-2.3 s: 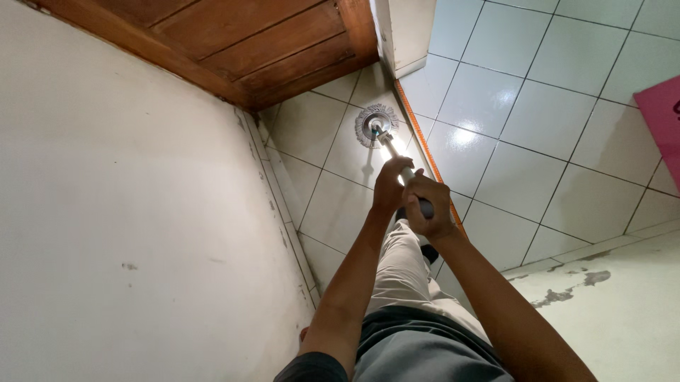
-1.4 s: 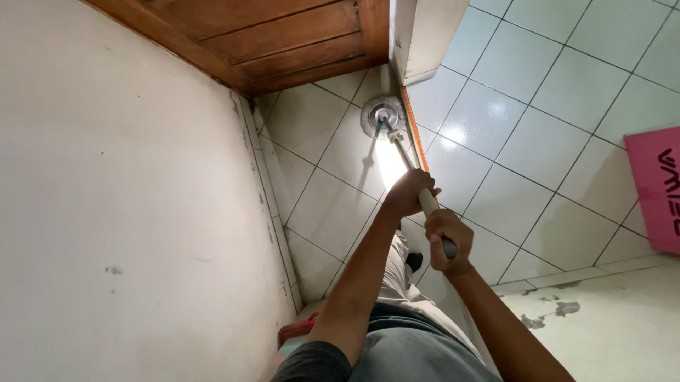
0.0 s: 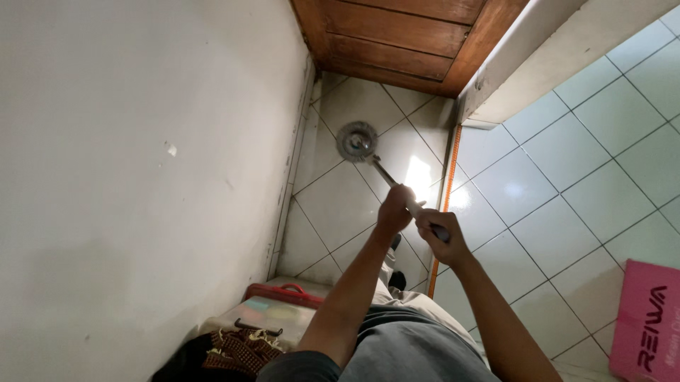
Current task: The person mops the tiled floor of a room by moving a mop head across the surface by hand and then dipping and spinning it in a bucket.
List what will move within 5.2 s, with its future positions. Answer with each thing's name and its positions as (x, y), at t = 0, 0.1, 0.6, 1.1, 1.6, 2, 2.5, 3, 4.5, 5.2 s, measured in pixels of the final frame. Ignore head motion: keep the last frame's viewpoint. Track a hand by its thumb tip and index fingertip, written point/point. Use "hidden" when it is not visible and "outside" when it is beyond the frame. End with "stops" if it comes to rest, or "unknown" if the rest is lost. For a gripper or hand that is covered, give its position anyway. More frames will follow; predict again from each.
spin mop with round head and long handle: (389, 179) (396, 196) (409, 249) (416, 275) (402, 273) (400, 278) (390, 341) outside outside outside
left hand: (425, 202)/(413, 200) (438, 219)/(427, 217) (380, 256)/(374, 246) (349, 290)/(347, 282) (356, 292)/(355, 284) (352, 303)/(351, 296) (336, 357)/(335, 346) outside outside outside
right hand: (420, 230)/(430, 232) (441, 241)/(451, 246) (425, 243)/(426, 252) (438, 255)/(440, 270) (416, 248)/(423, 261) (403, 262)/(403, 267) (396, 316)/(406, 334) outside outside outside

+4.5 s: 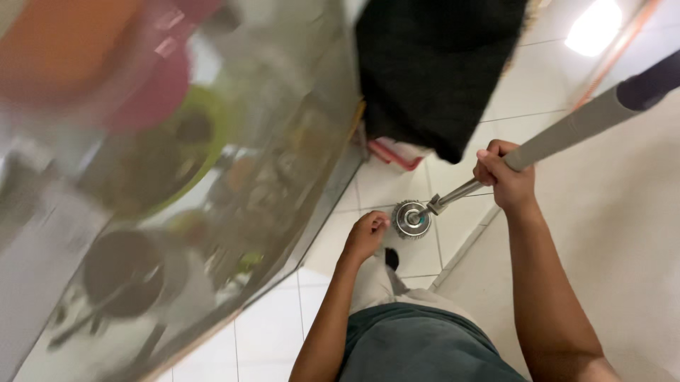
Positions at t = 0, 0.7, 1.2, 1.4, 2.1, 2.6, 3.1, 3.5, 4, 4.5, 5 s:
spin mop with round head and long handle: (463, 190) (257, 327) outside outside outside outside outside outside outside outside outside
left hand: (388, 223)/(386, 218) (256, 328)/(257, 321) outside outside outside outside outside outside outside outside outside
right hand: (481, 150)/(497, 168) (252, 316)/(261, 319) outside outside outside outside outside outside outside outside outside

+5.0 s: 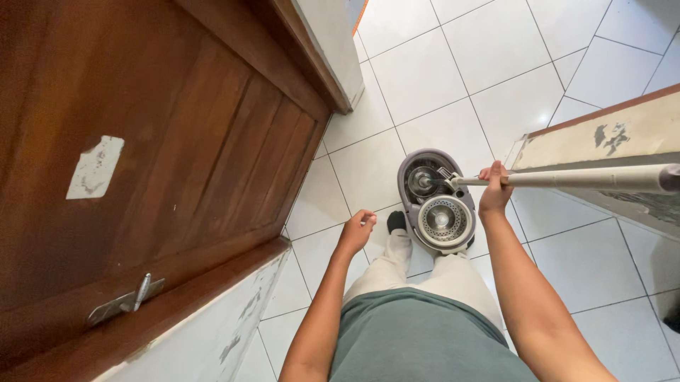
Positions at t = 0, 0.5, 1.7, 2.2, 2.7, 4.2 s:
spin mop with round head and long handle: (483, 180) (488, 163) (476, 148) (505, 145) (482, 144) (481, 148)
left hand: (374, 218)/(373, 217) (388, 203)/(387, 202) (497, 172)/(492, 169) (434, 183)/(432, 174) (379, 187)/(379, 185) (403, 184)/(402, 182)
right hand: (501, 158)/(491, 178) (479, 159)/(483, 154) (528, 141)/(522, 164) (605, 144)/(591, 173) (569, 150)/(560, 173) (573, 150)/(576, 167)

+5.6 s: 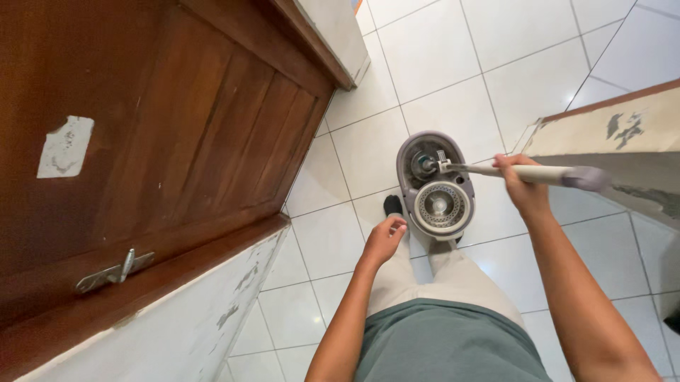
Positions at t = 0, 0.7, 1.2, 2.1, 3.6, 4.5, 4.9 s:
spin mop with round head and long handle: (476, 170) (530, 215) (553, 301) (502, 379) (529, 372) (528, 365) (515, 351)
left hand: (405, 228)/(404, 224) (428, 262)/(427, 258) (414, 310)/(415, 305) (381, 349)/(382, 342) (559, 352)/(535, 345) (544, 357)/(545, 339) (415, 325)/(414, 317)
right hand: (498, 159)/(496, 164) (542, 202)/(554, 214) (589, 302)/(606, 322) (510, 368)/outside outside outside outside

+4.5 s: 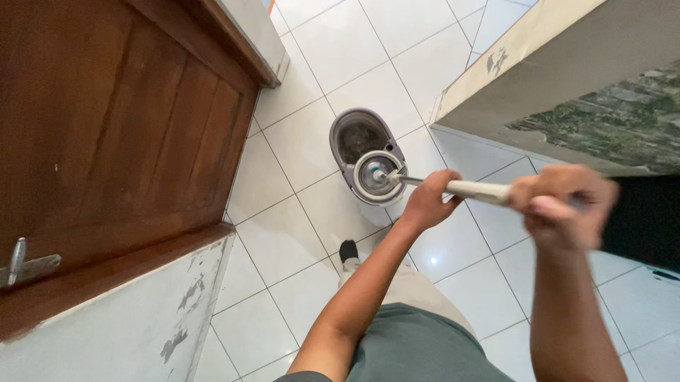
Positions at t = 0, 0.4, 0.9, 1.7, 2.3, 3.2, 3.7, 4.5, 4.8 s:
spin mop with round head and long handle: (444, 186) (432, 178) (453, 197) (427, 223) (412, 236) (434, 169) (428, 164) (415, 172) (439, 174)
left hand: (462, 197)/(459, 181) (358, 236)/(357, 231) (327, 242)/(328, 239) (327, 263)/(327, 259) (320, 270)/(320, 265) (352, 243)/(351, 238) (375, 232)/(373, 228) (361, 264)/(359, 260) (373, 258)/(372, 253)
right hand: (546, 200)/(557, 210) (515, 171)/(500, 180) (609, 203)/(594, 214) (528, 213)/(525, 238) (452, 229)/(455, 240) (456, 158)/(463, 167) (415, 164)/(418, 165) (403, 166)/(406, 173) (446, 147)/(453, 166)

